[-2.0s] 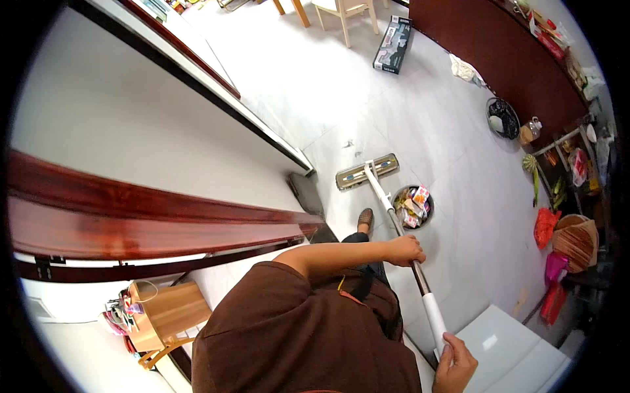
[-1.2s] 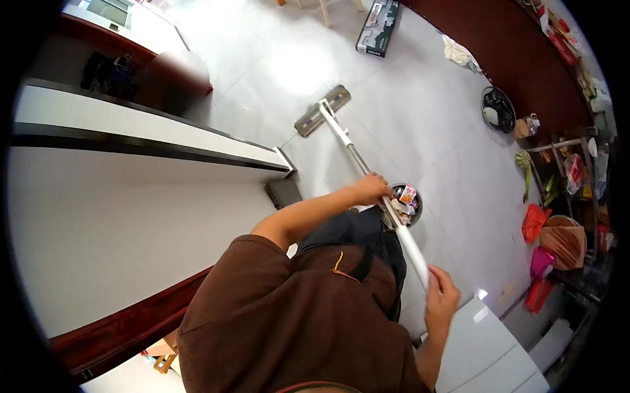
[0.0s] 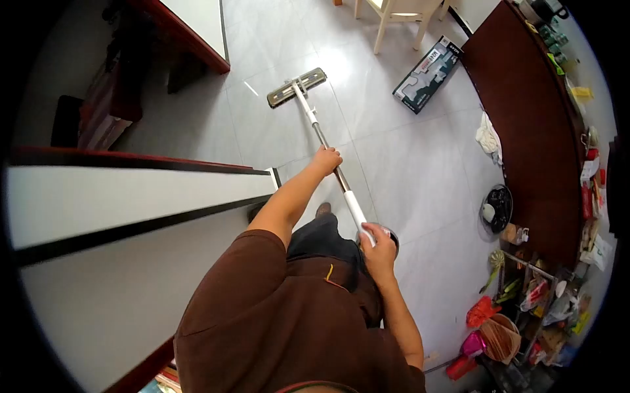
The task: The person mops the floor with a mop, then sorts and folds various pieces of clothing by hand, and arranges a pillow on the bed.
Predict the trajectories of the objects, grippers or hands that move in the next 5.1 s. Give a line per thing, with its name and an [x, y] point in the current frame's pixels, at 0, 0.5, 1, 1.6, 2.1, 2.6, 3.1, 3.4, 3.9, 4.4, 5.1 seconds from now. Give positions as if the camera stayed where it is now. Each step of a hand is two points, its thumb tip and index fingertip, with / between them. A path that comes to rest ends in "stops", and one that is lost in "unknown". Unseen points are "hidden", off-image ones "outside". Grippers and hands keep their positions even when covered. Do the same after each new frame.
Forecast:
flat mop with white and steel handle: [323, 140] [327, 143] [313, 97] [348, 60] [273, 11] outside outside outside outside outside outside
left hand: [331, 168]/[334, 166] [363, 197]/[366, 192] [333, 133]/[337, 130] [385, 105]/[388, 101] [297, 41]/[300, 38] [222, 12]/[220, 6] outside outside outside outside [119, 0]/[122, 1]
right hand: [364, 235]/[367, 227] [408, 277]/[418, 260] [373, 172]/[374, 165] [466, 96]/[461, 93] [304, 7]/[305, 7] outside outside outside outside outside outside

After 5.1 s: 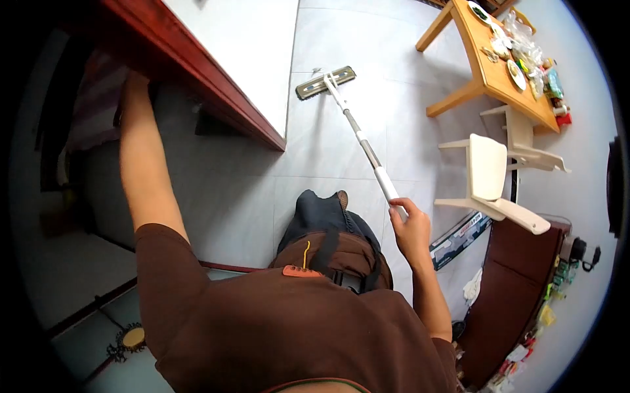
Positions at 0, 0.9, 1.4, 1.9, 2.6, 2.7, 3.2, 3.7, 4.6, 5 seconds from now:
flat mop with white and steel handle: [360, 137] [374, 135] [363, 181] [340, 182] [311, 283] [296, 278] [199, 220] [186, 221] [119, 156] [109, 129]
left hand: [129, 35]/[139, 31] [140, 25]/[152, 18] [357, 205]/[358, 174] [371, 204]/[372, 202] [359, 285]/[355, 282] [340, 277]/[337, 275] [235, 219]/[235, 216] [234, 228]/[233, 222] [149, 159]/[148, 154] [140, 128]/[139, 123]
right hand: [393, 213]/[395, 206] [420, 219]/[419, 210] [419, 291]/[416, 281] [393, 292]/[393, 284] [415, 358]/[409, 351] [392, 348]/[387, 342] [250, 268]/[247, 261] [227, 282]/[225, 268] [121, 164]/[120, 158] [94, 118]/[96, 114]

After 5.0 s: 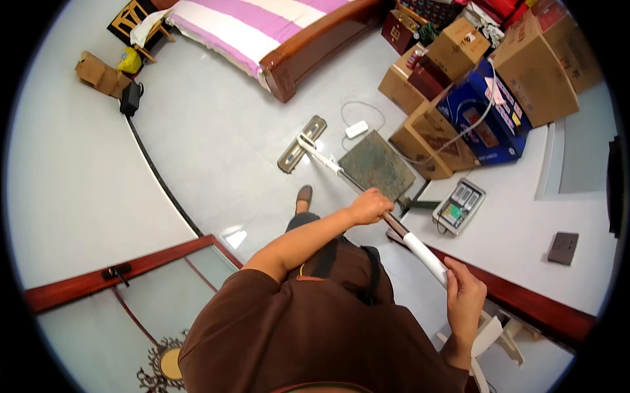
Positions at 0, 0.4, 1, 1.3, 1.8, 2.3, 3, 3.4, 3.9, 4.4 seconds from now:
flat mop with white and steel handle: [355, 185] [327, 112] [348, 64] [356, 47] [372, 12] outside [362, 22] [341, 52] [271, 78] [238, 103]
left hand: [382, 215]/[389, 212] [361, 153]/[365, 149] [368, 110]/[372, 105] [385, 89]/[387, 85] [397, 50]/[400, 48] [386, 20]/[387, 19] [387, 57]/[378, 55] [385, 88]/[373, 85] [317, 106]/[314, 104] [282, 119]/[278, 119]
right hand: [449, 274]/[450, 263] [432, 171]/[430, 159] [400, 94]/[409, 80] [424, 59]/[435, 50] [423, 9]/outside outside [420, 39]/[408, 27] [441, 58]/[428, 41] [374, 35]/[355, 25] [316, 102]/[313, 83]

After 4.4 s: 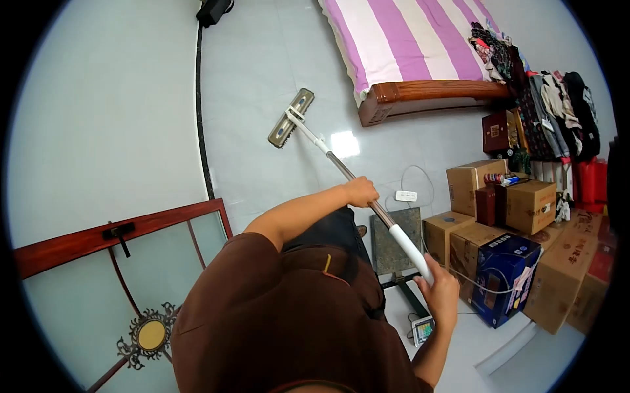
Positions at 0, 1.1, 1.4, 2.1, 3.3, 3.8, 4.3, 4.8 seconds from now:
flat mop with white and steel handle: [345, 171] [335, 77] [336, 53] [345, 25] outside outside outside outside
left hand: [369, 204]/[366, 200] [350, 119]/[356, 115] [348, 93]/[352, 91] [372, 68]/[372, 65] [337, 19]/[337, 18] [335, 0]/[336, 0] outside outside
right hand: [417, 280]/[429, 259] [391, 154]/[397, 140] [392, 111]/[398, 98] [417, 43]/[425, 32] outside outside outside outside

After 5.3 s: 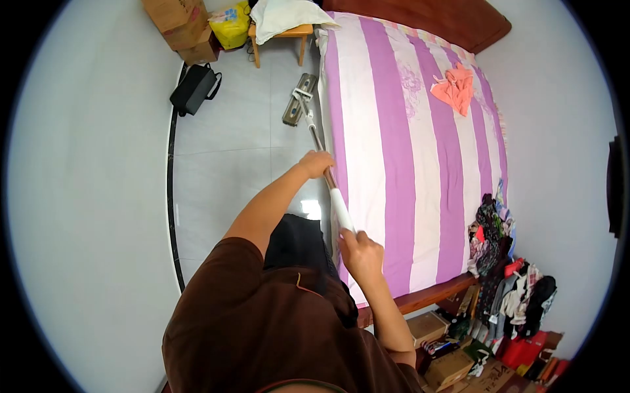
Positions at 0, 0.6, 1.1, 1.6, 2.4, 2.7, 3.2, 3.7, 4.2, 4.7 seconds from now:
flat mop with white and steel handle: [319, 144] [290, 182] [284, 309] [294, 309] [280, 213] [234, 180] [202, 165] [235, 146] [320, 89] [317, 28]
left hand: [325, 170]/[330, 168] [326, 203]/[315, 201] [323, 301]/[311, 303] [333, 302]/[328, 301] [323, 236]/[324, 233] [265, 200]/[266, 197] [228, 181]/[231, 177] [259, 165]/[265, 161] [347, 126]/[350, 125] [337, 62]/[340, 61]
right hand: [343, 239]/[345, 232] [348, 288]/[340, 279] [375, 376]/[366, 371] [395, 364]/[398, 357] [389, 284]/[399, 274] [309, 236]/[315, 224] [256, 217]/[259, 199] [309, 185]/[310, 168] [427, 123]/[430, 109] [375, 46]/[377, 33]

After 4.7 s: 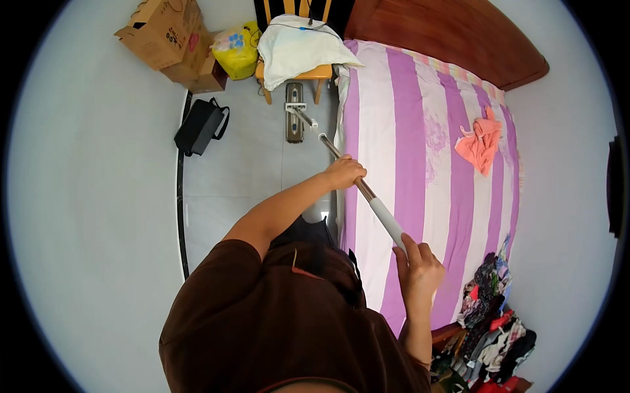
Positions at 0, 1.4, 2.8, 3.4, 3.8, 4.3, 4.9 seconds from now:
flat mop with white and steel handle: [335, 151] [284, 190] [209, 252] [245, 322] [256, 298] [230, 325] [225, 350]
left hand: [355, 180]/[359, 178] [327, 197]/[329, 196] [256, 217]/[251, 224] [260, 277]/[259, 282] [284, 248]/[277, 249] [248, 288]/[243, 286] [240, 325]/[239, 324]
right hand: [398, 250]/[407, 235] [386, 267]/[387, 258] [290, 266]/[259, 259] [268, 294]/[254, 292] [290, 262]/[262, 254] [217, 294]/[206, 288] [226, 332]/[221, 327]

